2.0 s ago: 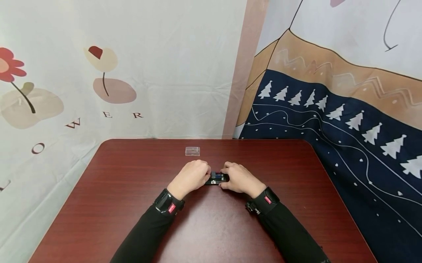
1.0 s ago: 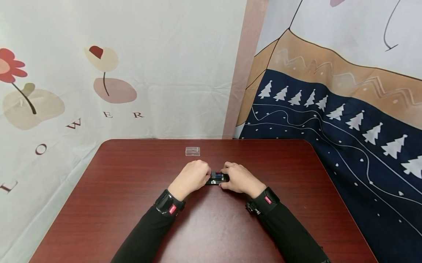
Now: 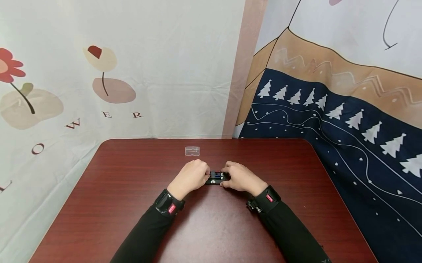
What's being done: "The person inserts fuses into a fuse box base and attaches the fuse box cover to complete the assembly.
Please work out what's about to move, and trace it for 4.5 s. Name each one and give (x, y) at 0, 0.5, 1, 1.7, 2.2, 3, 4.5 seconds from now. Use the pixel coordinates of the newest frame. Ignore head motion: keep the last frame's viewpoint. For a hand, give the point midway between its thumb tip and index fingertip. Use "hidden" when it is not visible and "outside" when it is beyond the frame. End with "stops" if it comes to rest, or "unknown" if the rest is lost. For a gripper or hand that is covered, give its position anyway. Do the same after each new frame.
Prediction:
clear plastic fuse box cover: (192, 150) (192, 150) (192, 150) (192, 150) (192, 150) (194, 152) (204, 161)
left hand: (208, 177) (208, 177) (210, 171) (201, 156) (195, 149) (191, 150) (201, 161)

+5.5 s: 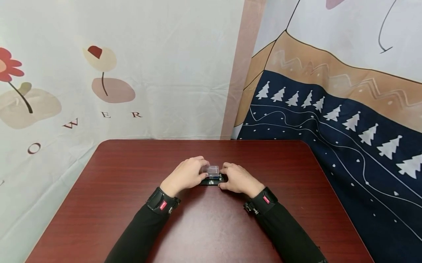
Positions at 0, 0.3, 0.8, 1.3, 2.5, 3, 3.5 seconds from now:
right hand: (220, 181) (220, 181) (219, 180) (219, 180) (216, 174) stops

